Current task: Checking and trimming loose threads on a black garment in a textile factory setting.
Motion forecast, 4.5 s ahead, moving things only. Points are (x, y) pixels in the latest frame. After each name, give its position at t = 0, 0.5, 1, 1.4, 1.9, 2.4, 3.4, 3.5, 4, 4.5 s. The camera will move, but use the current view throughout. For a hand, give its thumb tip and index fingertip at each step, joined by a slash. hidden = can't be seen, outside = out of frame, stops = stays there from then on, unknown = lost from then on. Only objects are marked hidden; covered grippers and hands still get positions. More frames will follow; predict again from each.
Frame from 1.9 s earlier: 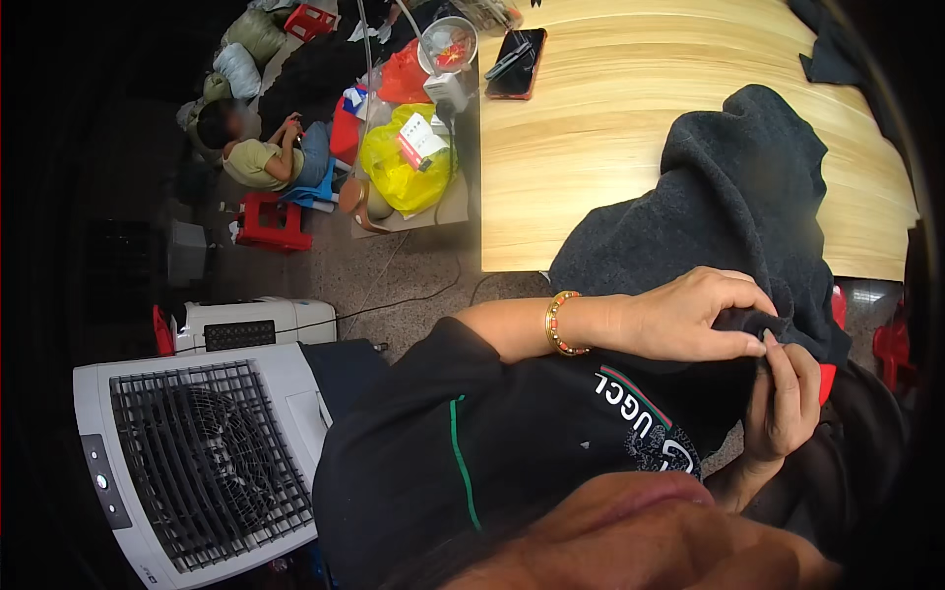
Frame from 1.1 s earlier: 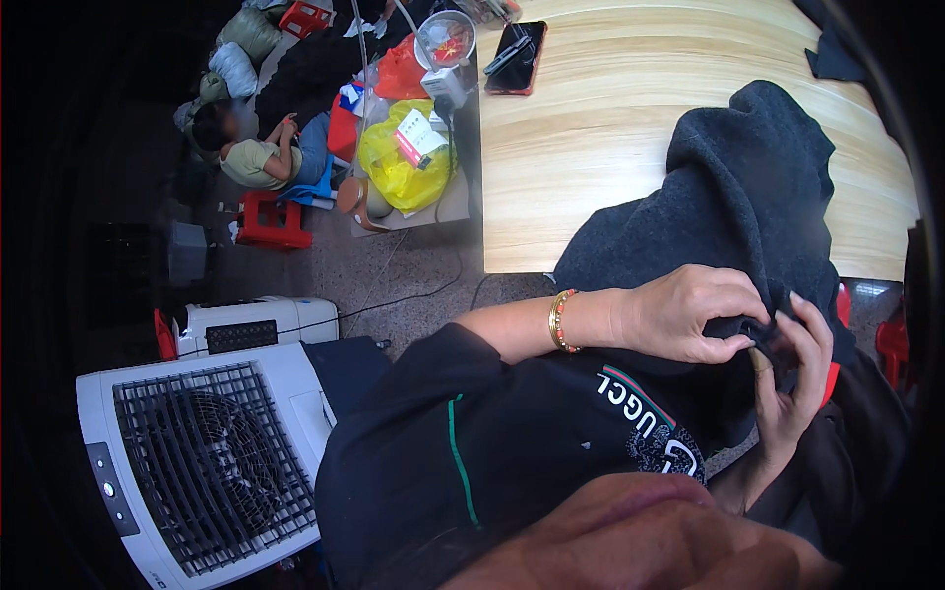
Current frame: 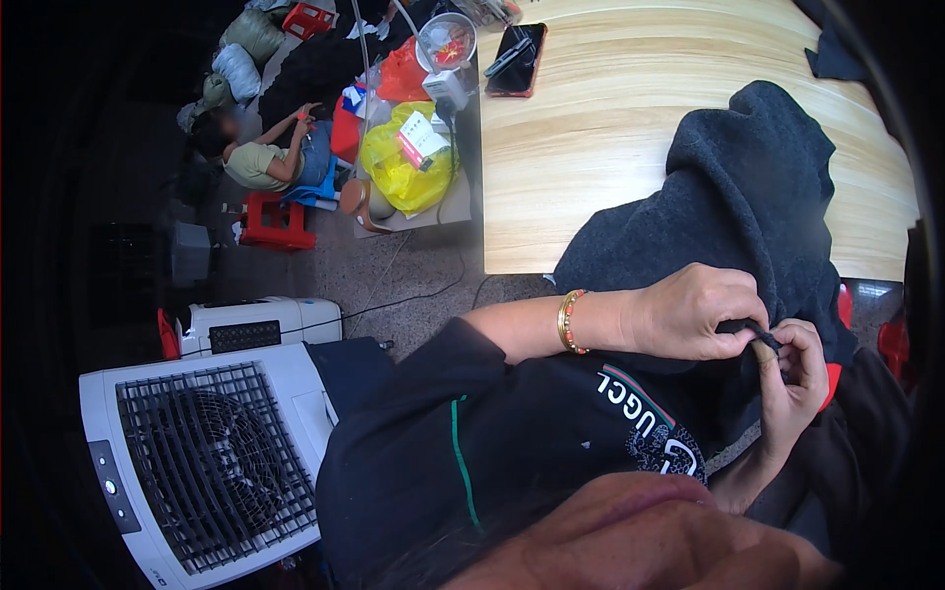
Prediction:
dark grey buttoned cardigan: (731, 221) (736, 231) (742, 237) (739, 246) (741, 251) (735, 259) (714, 248) (713, 246) (722, 236) (724, 233)
left hand: (745, 336)/(757, 327) (748, 299)/(761, 305) (709, 322)/(722, 312) (657, 315)/(684, 311) (650, 278)/(658, 267) (646, 276)/(651, 284) (740, 375)/(739, 347) (741, 367)/(741, 344) (745, 349)/(744, 324) (732, 392)/(751, 331)
right hand: (759, 344)/(776, 338) (748, 387)/(771, 359) (788, 421)/(790, 414) (788, 424)/(797, 406) (804, 419)/(814, 405) (824, 443)/(837, 434) (730, 386)/(729, 381) (732, 382)/(732, 379) (714, 386)/(714, 368) (757, 369)/(762, 363)

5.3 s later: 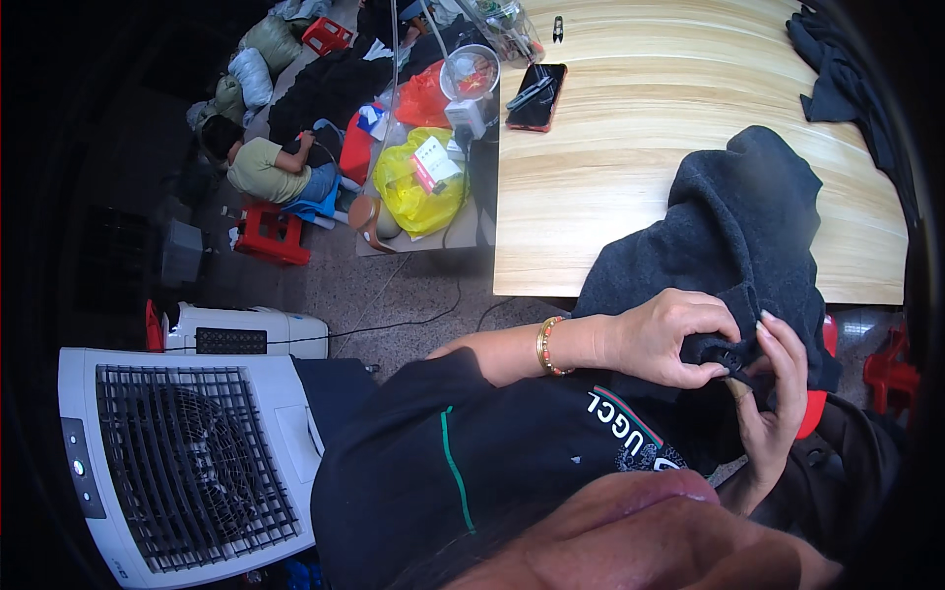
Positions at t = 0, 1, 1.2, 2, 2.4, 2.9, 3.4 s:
dark grey buttoned cardigan: (721, 254) (720, 252) (716, 251) (717, 253) (720, 251) (734, 265) (730, 277)
left hand: (714, 371)/(730, 340) (730, 361)/(739, 345) (729, 353)/(739, 339) (731, 364)/(742, 348) (739, 335)/(746, 321) (696, 300)/(706, 300) (643, 301)/(665, 293)
right hand: (738, 374)/(756, 338) (746, 366)/(763, 362) (749, 368)/(762, 369) (750, 366)/(766, 358) (751, 361)/(764, 353) (775, 400)/(779, 394) (779, 406)/(793, 385)

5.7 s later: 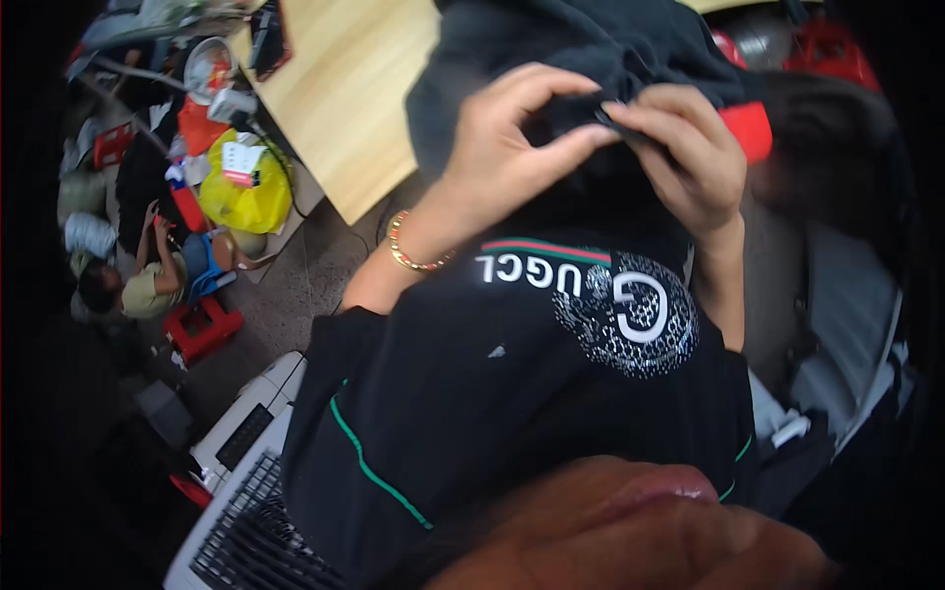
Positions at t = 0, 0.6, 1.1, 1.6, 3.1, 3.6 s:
dark grey buttoned cardigan: (576, 59) (595, 100) (594, 97) (590, 93) (724, 114) (824, 340)
left hand: (587, 136)/(586, 93) (596, 150)/(606, 111) (584, 155)/(601, 121) (576, 152)/(596, 126) (665, 180)/(695, 130) unknown
right hand: (632, 131)/(618, 105) (656, 138)/(630, 91) (655, 157)/(642, 114) (692, 184)/(710, 170) (592, 132)/(601, 76) (786, 466)/(797, 450)

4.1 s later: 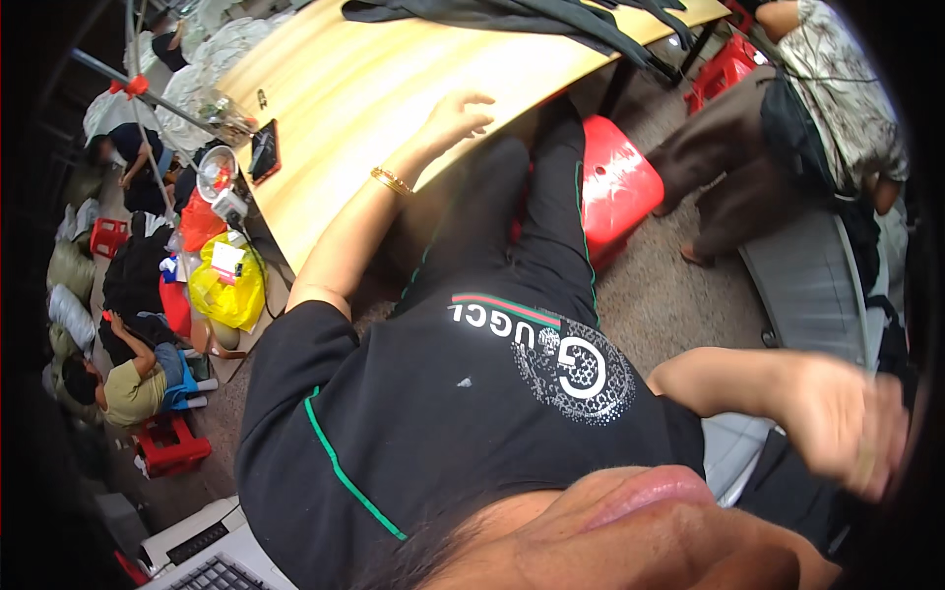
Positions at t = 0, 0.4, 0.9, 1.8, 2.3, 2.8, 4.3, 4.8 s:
dark grey buttoned cardigan: (495, 15) (495, 15) (505, 1) (496, 59) (512, 71) (506, 96) (523, 122) (526, 121)
left hand: (493, 117)/(495, 104) (479, 70)/(472, 51) (529, 19)/outside (514, 50)/(508, 35) (494, 26)/(496, 12) (371, 57)/(369, 62) (442, 89)/(446, 83) (473, 98)/(477, 94)
right hand: (872, 398)/(892, 362) (585, 163)/(582, 155) (531, 210)/(528, 206) (537, 205)/(535, 197) (557, 142)/(549, 131) (652, 150)/(631, 141) (597, 183)/(585, 179) (575, 200)/(587, 181)

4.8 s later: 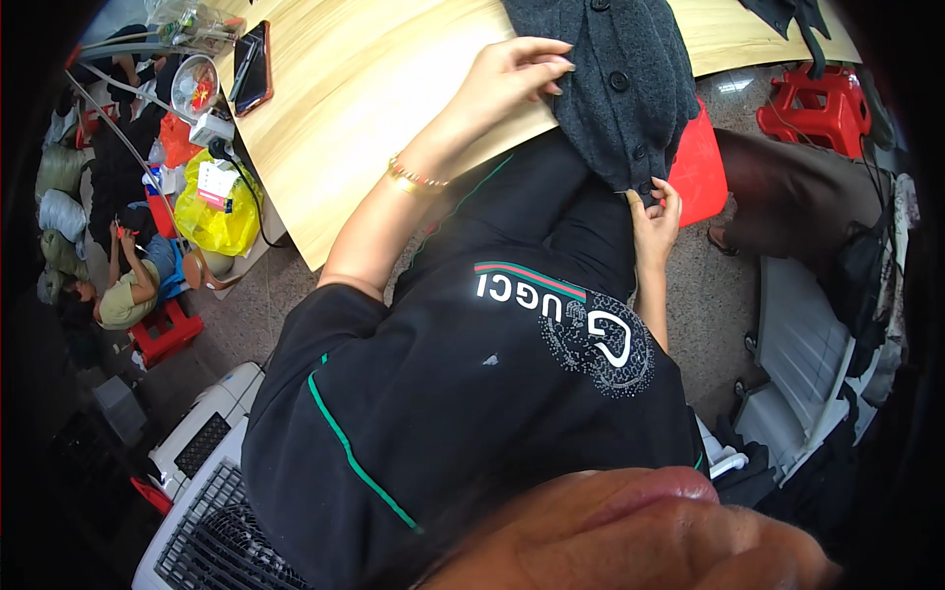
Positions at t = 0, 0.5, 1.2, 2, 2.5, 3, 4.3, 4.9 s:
dark grey buttoned cardigan: (613, 81) (628, 81) (618, 144) (622, 181) (622, 224) (612, 135) (625, 133) (628, 196)
metal thread snips: (242, 72) (242, 72) (242, 72) (242, 72) (242, 72) (242, 72) (643, 238) (645, 247)
left hand: (561, 65)/(566, 51) (602, 19)/(602, 22) outside (602, 174)/(603, 180) (602, 219)/(599, 227) (446, 83)/(450, 78) (613, 219)/(616, 215) (602, 201)/(599, 191)
right hand: (633, 196)/(654, 181) (643, 208)/(646, 199) (616, 222)/(609, 214) (650, 205)/(645, 189) (667, 211)/(657, 206) (651, 205)/(642, 192) (637, 223)/(623, 190) (645, 248)/(644, 239)

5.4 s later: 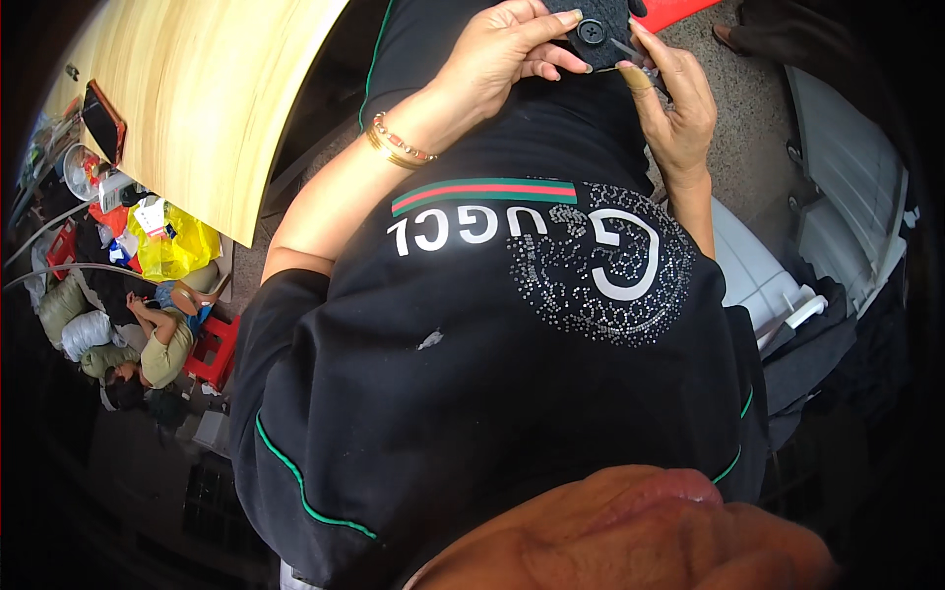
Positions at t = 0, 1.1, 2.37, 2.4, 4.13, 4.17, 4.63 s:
dark grey buttoned cardigan: (598, 22) (595, 19) outside outside hidden hidden hidden
metal thread snips: (628, 52) (611, 49) (604, 75) (608, 75) outside outside outside
left hand: (562, 12)/(569, 23) (575, 17)/(567, 30) outside outside outside outside outside
right hand: (623, 66)/(632, 26) (612, 66)/(613, 25) (610, 104)/(628, 94) (610, 108)/(631, 99) (661, 40)/outside (671, 30)/outside outside

